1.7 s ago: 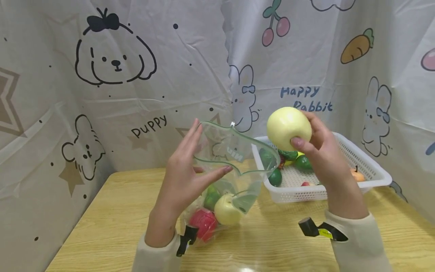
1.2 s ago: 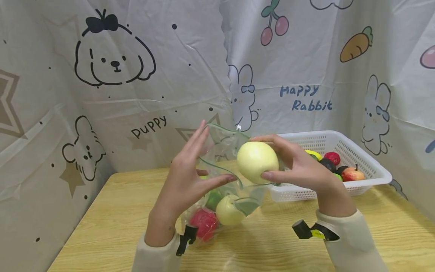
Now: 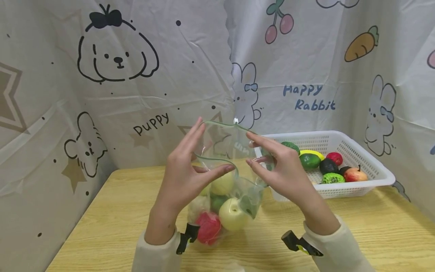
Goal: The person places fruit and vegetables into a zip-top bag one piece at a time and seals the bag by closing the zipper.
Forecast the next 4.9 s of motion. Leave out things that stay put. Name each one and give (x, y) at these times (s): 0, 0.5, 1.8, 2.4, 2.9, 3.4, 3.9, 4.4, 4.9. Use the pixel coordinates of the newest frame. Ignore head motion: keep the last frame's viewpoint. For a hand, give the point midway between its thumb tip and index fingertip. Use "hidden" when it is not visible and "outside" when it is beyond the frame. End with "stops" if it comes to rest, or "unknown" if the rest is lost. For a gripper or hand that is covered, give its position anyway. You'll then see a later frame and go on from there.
bright green bumpy vegetable: (333, 179) (333, 179) (333, 179) (309, 177) (309, 162) (296, 127) (263, 149) (262, 149) (243, 189)

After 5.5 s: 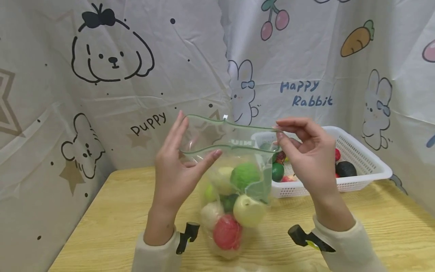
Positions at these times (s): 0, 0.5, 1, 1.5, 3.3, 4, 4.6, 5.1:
clear zip-top bag: (233, 181) (235, 186) (231, 158) (222, 164) (228, 163) stops
pale yellow pear: (224, 180) (233, 188) (227, 180) (222, 171) (233, 167) stops
bright green bumpy vegetable: (245, 178) (251, 181) (228, 167) (212, 176) (215, 172) stops
red and cream fruit with stem: (289, 179) (289, 179) (289, 179) (289, 179) hidden (293, 107) (262, 119) (244, 175)
left hand: (201, 136) (206, 139) (187, 135) (190, 134) (203, 140) stops
right hand: (270, 133) (263, 147) (237, 118) (248, 122) unknown

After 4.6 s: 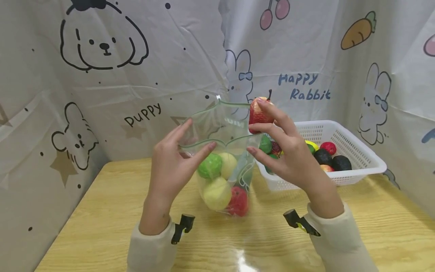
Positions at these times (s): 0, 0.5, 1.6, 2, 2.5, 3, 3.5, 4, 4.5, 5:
red and cream fruit with stem: (261, 113) (240, 173) stops
wrinkled green avocado: (265, 144) (265, 144) (265, 144) (265, 144) (265, 144) (270, 155) (275, 158) (278, 155) (291, 108) (270, 110)
right hand: (244, 138) (250, 140) (295, 115) (291, 135) (259, 150) (262, 152) (261, 159) (269, 150) (286, 108) (274, 111)

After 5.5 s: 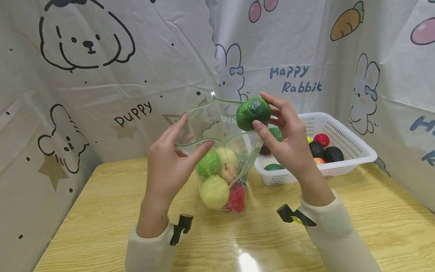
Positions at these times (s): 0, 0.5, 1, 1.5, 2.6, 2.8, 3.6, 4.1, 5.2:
wrinkled green avocado: (254, 114) (254, 115) (243, 156) stops
dark purple sweet potato: (265, 148) (265, 148) (265, 148) (265, 148) (270, 150) (272, 152) (283, 146) (285, 124) (254, 107)
right hand: (252, 112) (252, 113) (252, 114) (260, 107) (260, 152) (261, 154) (272, 149) (277, 122) (252, 113)

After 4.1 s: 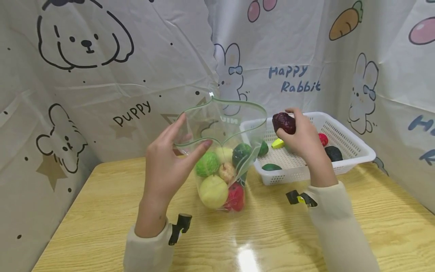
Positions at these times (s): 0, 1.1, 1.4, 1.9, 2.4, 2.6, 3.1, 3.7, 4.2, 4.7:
dark purple sweet potato: (284, 123) (252, 107) (245, 114) (224, 163) stops
right hand: (276, 122) (251, 113) (244, 120) (246, 117) (250, 115) (254, 112) (263, 109) (256, 144) (254, 149) (257, 150)

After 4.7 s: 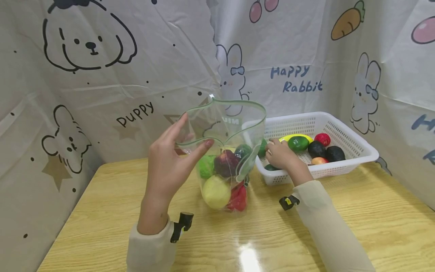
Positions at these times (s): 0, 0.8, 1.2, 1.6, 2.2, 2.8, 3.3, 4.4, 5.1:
smooth dark green fruit: (272, 168) (272, 168) (272, 168) (275, 167) (278, 166) (277, 144) (288, 98) (218, 148) (218, 148)
right hand: (259, 150) (256, 154) (255, 150) (256, 155) (263, 168) (264, 146) (275, 99) (260, 110) (277, 102)

